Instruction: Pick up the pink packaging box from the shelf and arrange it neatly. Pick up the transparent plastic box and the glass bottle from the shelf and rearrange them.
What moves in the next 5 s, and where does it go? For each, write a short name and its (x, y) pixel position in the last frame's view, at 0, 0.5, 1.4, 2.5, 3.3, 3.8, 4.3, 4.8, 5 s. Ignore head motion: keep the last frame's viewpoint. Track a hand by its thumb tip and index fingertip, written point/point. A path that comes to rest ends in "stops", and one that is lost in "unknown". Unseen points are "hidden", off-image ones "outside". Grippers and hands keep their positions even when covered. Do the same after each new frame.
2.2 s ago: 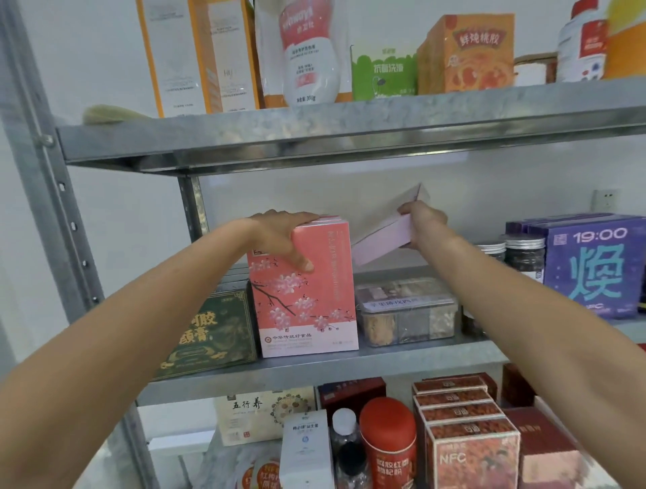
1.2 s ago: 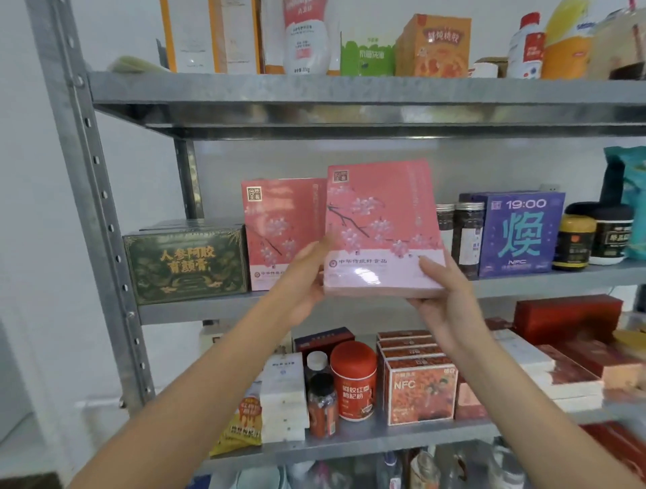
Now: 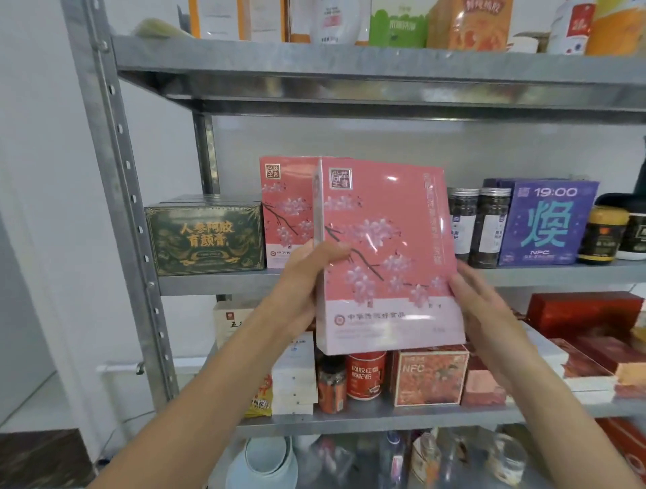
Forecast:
pink blossom box: (387, 256) (389, 233) (318, 217) (306, 210) stops
clear plastic box of tea ingredients: (388, 235) (388, 235) (388, 235) (388, 235) (382, 245) (400, 256) (398, 257) (375, 299) (383, 296)
left hand: (355, 251)/(351, 247) (434, 281)/(381, 208) (296, 219)/(276, 137) (287, 208)/(278, 153) (331, 281)/(319, 238) (333, 277)/(318, 241) (369, 256)/(364, 251) (340, 269)/(348, 279) (315, 242)/(331, 255)
right hand: (450, 267)/(438, 252) (370, 301)/(405, 272) (323, 256)/(349, 232) (317, 241)/(359, 218) (399, 272)/(393, 233) (412, 289)/(412, 252) (392, 289)/(388, 264) (409, 272)/(381, 278) (423, 269)/(402, 273)

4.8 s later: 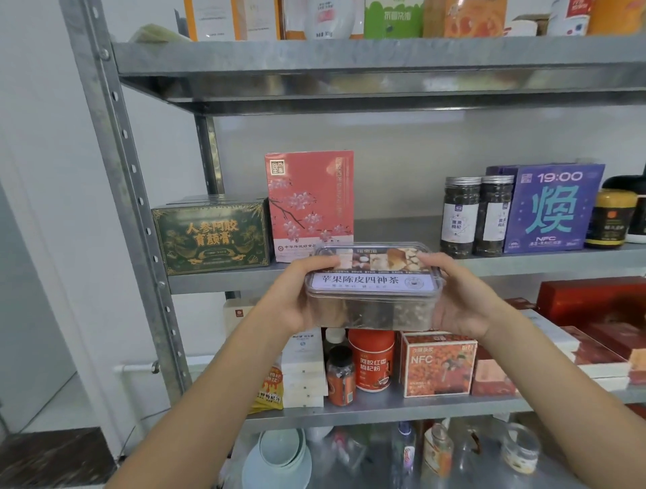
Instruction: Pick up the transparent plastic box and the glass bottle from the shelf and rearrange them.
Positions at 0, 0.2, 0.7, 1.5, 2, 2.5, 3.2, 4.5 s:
clear plastic box of tea ingredients: (373, 286) (382, 282) (397, 257) (410, 276) (389, 272) (433, 271) (412, 265) (413, 237)
left hand: (342, 262)/(351, 271) (316, 235)/(333, 248) (385, 290)/(366, 249) (396, 339)/(333, 254) (372, 270)/(362, 254) (384, 259)/(402, 287) (389, 257)/(380, 246) (412, 254)/(407, 220)
right hand: (409, 261)/(383, 269) (424, 258)/(404, 263) (482, 240)/(430, 250) (453, 255)/(442, 266) (432, 311)/(445, 266) (438, 292)/(457, 265) (418, 290)/(431, 264) (451, 196)/(467, 176)

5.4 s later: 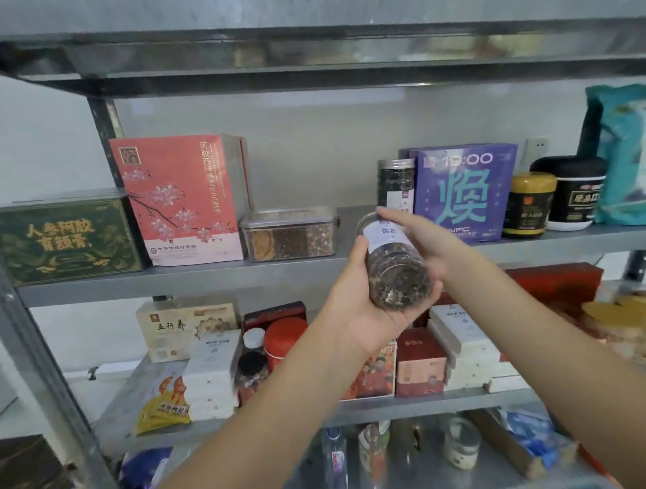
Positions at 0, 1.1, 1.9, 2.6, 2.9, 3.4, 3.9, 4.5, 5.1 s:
jar of dark berries with silver lid: (391, 260) (391, 300) (376, 290) (372, 274) (371, 229) (358, 208) stops
jar of dark berries with silver lid: (396, 189) (396, 189) (396, 189) (396, 189) (396, 189) (396, 189) (396, 189) (378, 201) (390, 292)
left hand: (373, 225)/(421, 240) (383, 284)/(399, 298) (372, 276)/(403, 296) (394, 313)/(372, 286) (363, 259)/(337, 236) (309, 247)/(293, 226) (309, 243)/(295, 220) (311, 242)/(296, 220) (390, 264)/(417, 281)
right hand: (370, 213)/(365, 231) (377, 238)/(381, 245) (375, 226)/(370, 240) (373, 238)/(369, 215) (367, 191)/(373, 170) (352, 175)/(363, 159) (353, 176)/(364, 159) (383, 185)/(404, 162) (377, 236)/(394, 249)

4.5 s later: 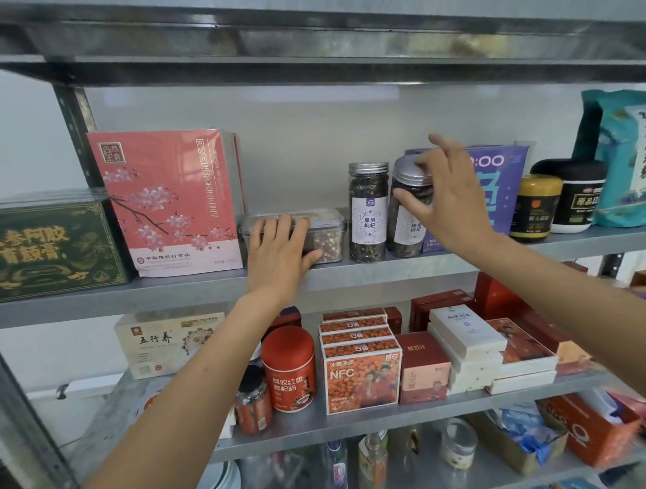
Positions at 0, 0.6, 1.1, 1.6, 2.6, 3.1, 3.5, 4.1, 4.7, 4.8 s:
jar of dark berries with silver lid: (410, 207) (426, 307) (420, 336) (416, 366) (431, 357) (427, 323) (426, 208) (407, 209) stops
left hand: (317, 248)/(300, 224) (416, 274)/(439, 290) (401, 317)/(419, 336) (409, 331)/(451, 349) (431, 363)/(444, 366) (445, 351)/(421, 315) (371, 304)/(353, 253) stops
right hand: (397, 187)/(419, 163) (392, 242)/(410, 255) (402, 273)/(407, 278) (393, 304)/(387, 316) (399, 295)/(396, 289) (417, 290)/(415, 256) (419, 189)/(438, 149) (400, 219)/(448, 179) (395, 233)/(424, 215) (393, 232)/(425, 210)

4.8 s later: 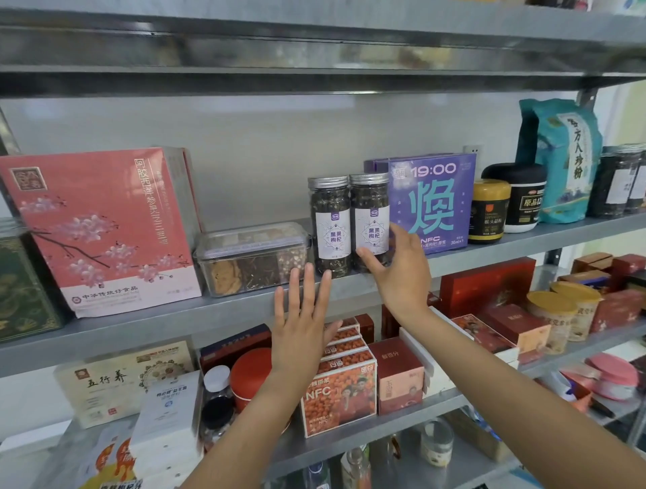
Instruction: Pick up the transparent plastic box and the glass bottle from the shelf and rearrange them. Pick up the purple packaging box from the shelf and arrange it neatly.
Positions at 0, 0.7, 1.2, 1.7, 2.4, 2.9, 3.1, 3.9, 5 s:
blue-purple 19:00 box: (430, 206) (430, 206) (430, 206) (450, 211) (503, 255) (489, 289) (506, 296) (512, 284) (515, 307)
left hand: (339, 317)/(323, 270) (345, 314)/(330, 267) (411, 302)/(394, 258) (420, 296)/(390, 262) (480, 258)/(462, 258) (470, 283)/(456, 296) (492, 302)/(443, 277) (546, 294)/(534, 289) (487, 308)/(467, 301)
right hand: (359, 245)/(388, 220) (370, 244)/(400, 206) (453, 183)/(461, 145) (480, 201)/(489, 160) (556, 200)/(525, 194) (554, 322)/(515, 306) (556, 329)/(547, 310) (544, 365)/(542, 289) (587, 329)/(554, 287)

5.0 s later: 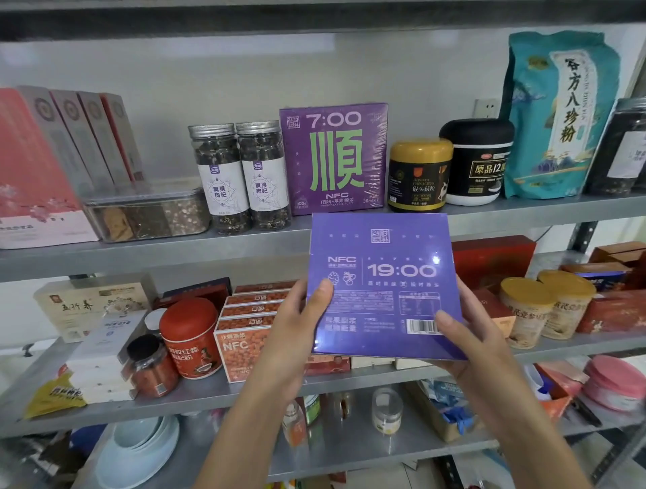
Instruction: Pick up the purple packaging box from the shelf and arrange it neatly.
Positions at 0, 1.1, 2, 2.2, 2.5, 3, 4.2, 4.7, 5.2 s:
blue-purple 19:00 box: (384, 285) (359, 266) (327, 248) (317, 249) (313, 252) (303, 246) (342, 163) (333, 160) (328, 164)
purple 7:00 box: (335, 159) (335, 159) (335, 159) (335, 159) (334, 158) (341, 112) (466, 221) (418, 230) (405, 237)
left hand: (331, 282)/(339, 273) (368, 263)/(359, 223) (302, 221)/(278, 196) (288, 219)/(266, 199) (284, 220)/(260, 201) (274, 213)/(248, 196) (329, 136)/(295, 102) (318, 132)/(314, 74) (306, 148)/(304, 106)
right hand: (425, 320)/(434, 268) (370, 316)/(386, 258) (394, 160)/(400, 133) (369, 135)/(378, 76) (351, 154)/(356, 86) (365, 117)/(381, 68) (498, 161)/(520, 108) (450, 174)/(465, 143) (433, 180)/(446, 152)

